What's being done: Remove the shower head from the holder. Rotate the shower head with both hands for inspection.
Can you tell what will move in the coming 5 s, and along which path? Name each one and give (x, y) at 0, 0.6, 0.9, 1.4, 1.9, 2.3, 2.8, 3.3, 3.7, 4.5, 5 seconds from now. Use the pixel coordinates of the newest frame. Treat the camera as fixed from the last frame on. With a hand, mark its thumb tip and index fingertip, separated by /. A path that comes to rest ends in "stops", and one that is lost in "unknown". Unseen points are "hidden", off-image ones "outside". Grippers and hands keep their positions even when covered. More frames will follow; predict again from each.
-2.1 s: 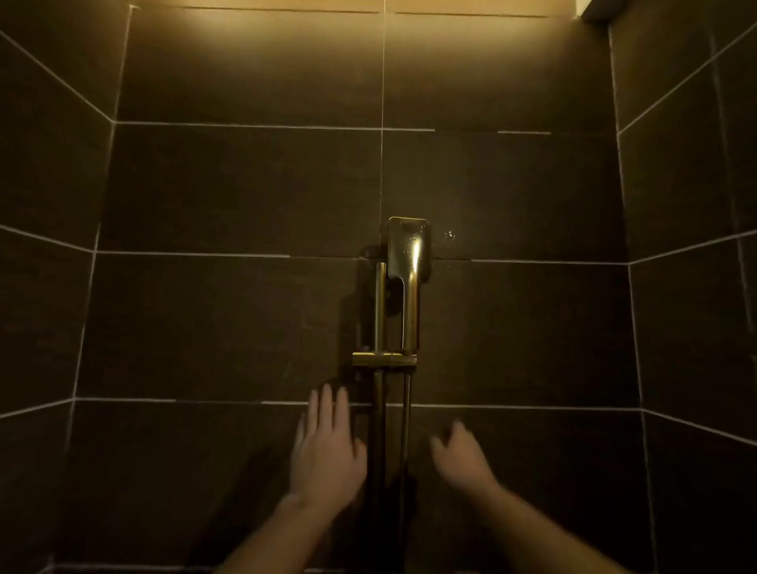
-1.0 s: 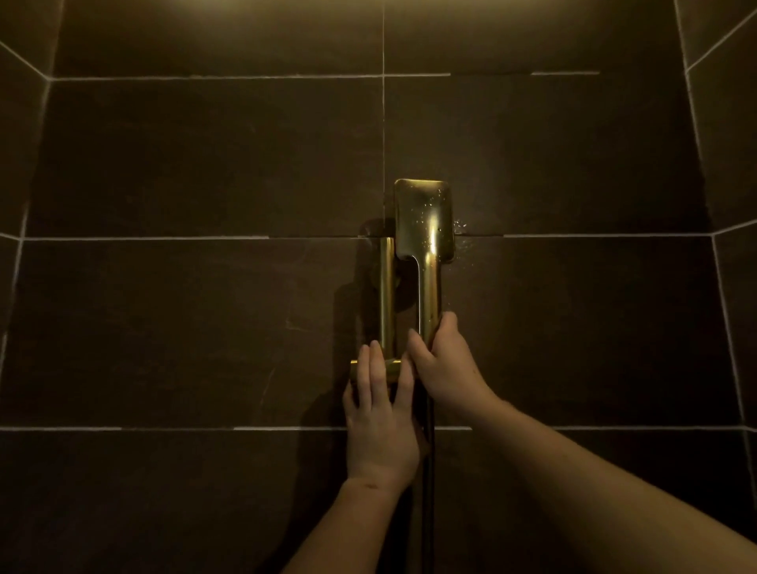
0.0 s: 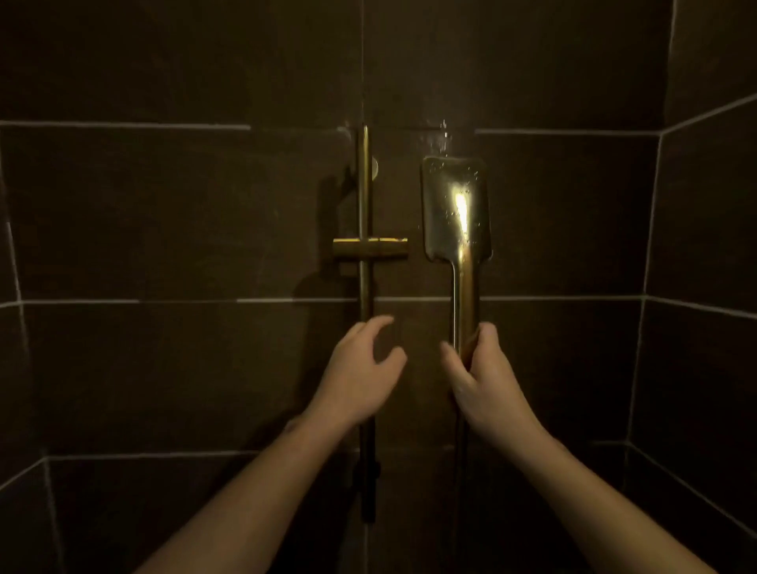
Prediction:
gold handheld shower head: (460, 239) outside outside outside outside outside outside outside outside outside outside
flexible metal shower hose: (459, 497) outside outside outside outside outside outside outside hidden hidden outside
left hand: (402, 345)/(398, 313) outside outside outside outside outside outside outside outside outside outside
right hand: (441, 347)/(449, 337) outside outside outside outside outside outside outside outside outside outside

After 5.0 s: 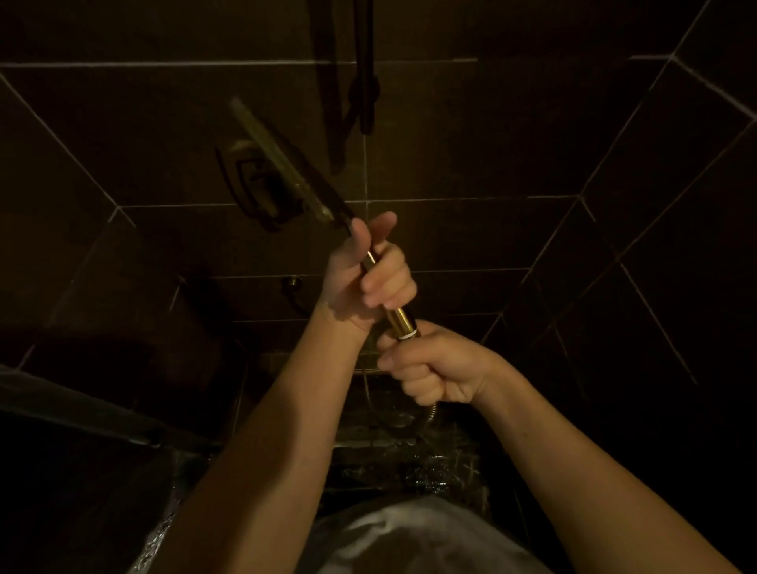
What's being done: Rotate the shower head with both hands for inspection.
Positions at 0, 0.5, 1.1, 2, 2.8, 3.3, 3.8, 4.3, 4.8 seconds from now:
gold handheld shower head: (315, 195) (374, 155) (356, 201) (369, 145) (365, 168) (338, 157) (352, 181) (320, 210) (334, 213)
flexible metal shower hose: (426, 419) (422, 398) (427, 396) (434, 393) (429, 389) (417, 384) (476, 383) (471, 352) (463, 349)
left hand: (387, 216)/(423, 210) (420, 213)/(432, 210) (416, 216)/(417, 230) (435, 208)/(435, 212) (381, 177)/(429, 191) (406, 194)/(401, 188) (387, 213)/(373, 200) (344, 232)/(337, 240) (342, 242)/(341, 243)
right hand: (376, 366)/(411, 350) (381, 336)/(397, 337) (393, 330)/(393, 334) (397, 325)/(407, 329) (412, 307)/(415, 315) (405, 310)/(405, 309) (436, 317)/(436, 319) (446, 280)/(445, 283) (437, 279)/(439, 281)

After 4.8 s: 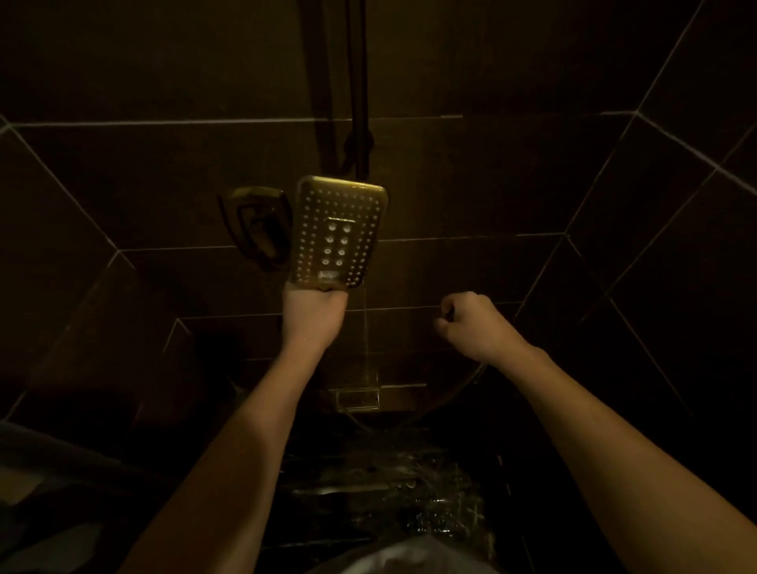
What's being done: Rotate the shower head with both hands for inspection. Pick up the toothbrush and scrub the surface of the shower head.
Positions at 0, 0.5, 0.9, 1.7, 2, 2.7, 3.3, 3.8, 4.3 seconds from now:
gold handheld shower head: (332, 258) outside outside outside outside outside (732, 303) outside (711, 364)
flexible metal shower hose: (461, 388) (447, 223) (458, 8) outside outside (387, 38) stops
left hand: (341, 286)/(339, 287) (348, 69)/(325, 91) outside outside outside outside (707, 372)/(703, 251) outside (674, 421)/(687, 313)
right hand: (433, 320)/(435, 322) (445, 89)/(439, 99) outside outside outside outside outside outside outside

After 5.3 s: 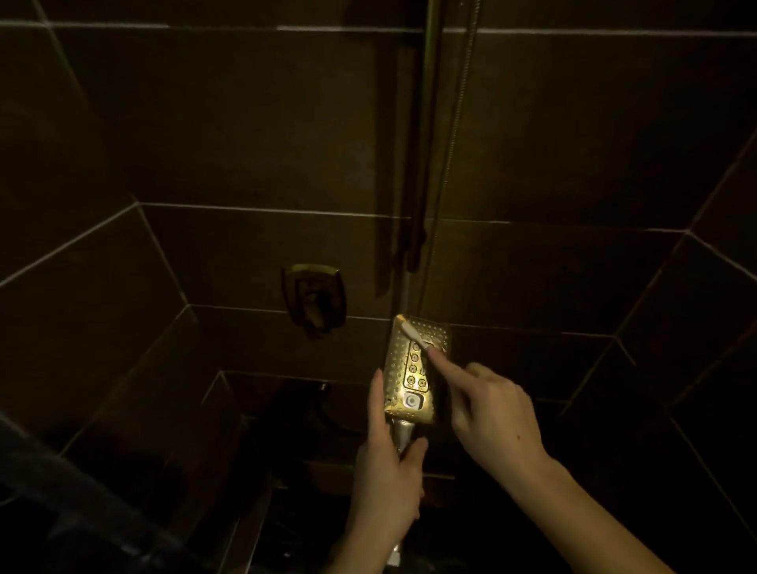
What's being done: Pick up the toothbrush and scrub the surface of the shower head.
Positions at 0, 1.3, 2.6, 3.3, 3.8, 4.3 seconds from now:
gold handheld shower head: (415, 388) (433, 401) (443, 399) (442, 397) (439, 399) (435, 397)
white toothbrush: (423, 344) (441, 370) (439, 396) (456, 389) (430, 421) (450, 398)
left hand: (421, 436)/(376, 370) (440, 450)/(394, 379) (444, 453)/(403, 379) (446, 451)/(419, 394) (438, 452)/(417, 399) (440, 446)/(416, 398)
right hand: (449, 387)/(434, 335) (461, 418)/(450, 359) (460, 435)/(442, 380) (476, 428)/(466, 374) (457, 460)/(436, 401) (485, 467)/(457, 401)

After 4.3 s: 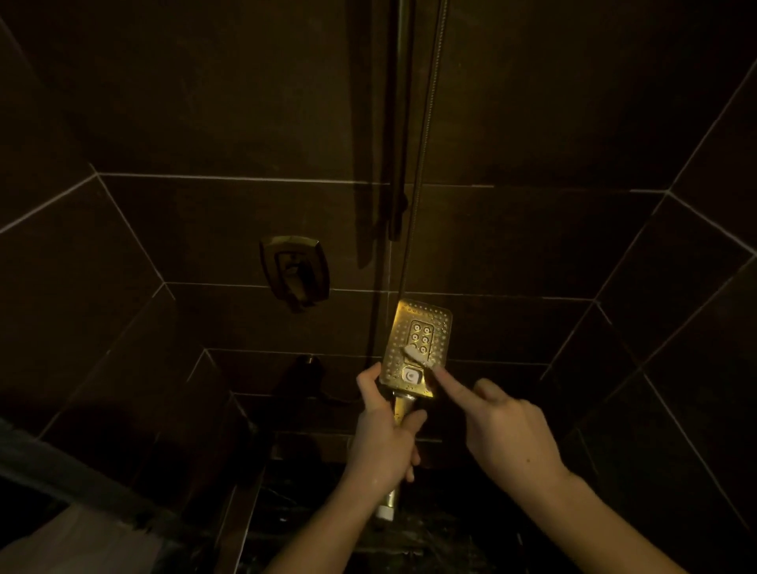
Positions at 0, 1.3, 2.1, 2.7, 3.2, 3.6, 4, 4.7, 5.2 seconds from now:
gold handheld shower head: (415, 363) (418, 362) (408, 361) (399, 355) (396, 347) (401, 347) (392, 344) (391, 338) (378, 341)
white toothbrush: (429, 363) (428, 333) (420, 346) (428, 341) (413, 372) (442, 349) (424, 365) (421, 374) (428, 374)
left hand: (421, 410)/(396, 365) (424, 408)/(389, 359) (415, 403)/(380, 345) (409, 395)/(376, 340) (407, 382)/(364, 332) (415, 380)/(371, 329) (408, 376)/(364, 329) (398, 369)/(362, 327) (384, 374)/(349, 340)
right hand: (465, 427)/(437, 366) (449, 370)/(442, 316) (446, 389)/(432, 333) (455, 375)/(439, 324) (452, 442)/(426, 366) (474, 407)/(457, 341) (455, 422)/(437, 356) (457, 443)/(439, 366) (436, 446)/(436, 371)

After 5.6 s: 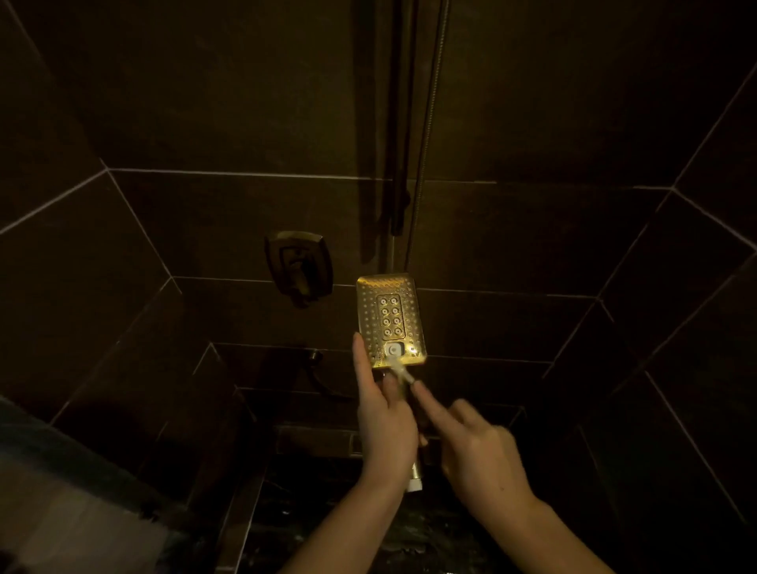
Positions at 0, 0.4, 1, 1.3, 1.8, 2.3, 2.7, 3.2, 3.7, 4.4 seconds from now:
gold handheld shower head: (393, 335) (404, 345) (415, 352) (416, 349) (425, 340) (418, 334) (414, 334) (414, 338) (428, 346) hidden
white toothbrush: (410, 379) (431, 357) (446, 319) (446, 324) (448, 324) (417, 361) (430, 346) (448, 338) (431, 321) (453, 330)
left hand: (393, 371)/(361, 328) (404, 379)/(374, 333) (422, 398)/(382, 340) (422, 395)/(381, 338) (410, 364)/(389, 323) (416, 362)/(383, 319) (414, 364)/(379, 320) (413, 367)/(379, 322) (423, 377)/(393, 329) unknown
right hand: (436, 453)/(421, 372) (452, 420)/(443, 351) (466, 364)/(453, 309) (467, 371)/(455, 314) (472, 377)/(461, 316) (444, 407)/(428, 345) (457, 401)/(441, 336) (462, 404)/(454, 339) (456, 368)/(443, 314) (472, 375)/(462, 321)

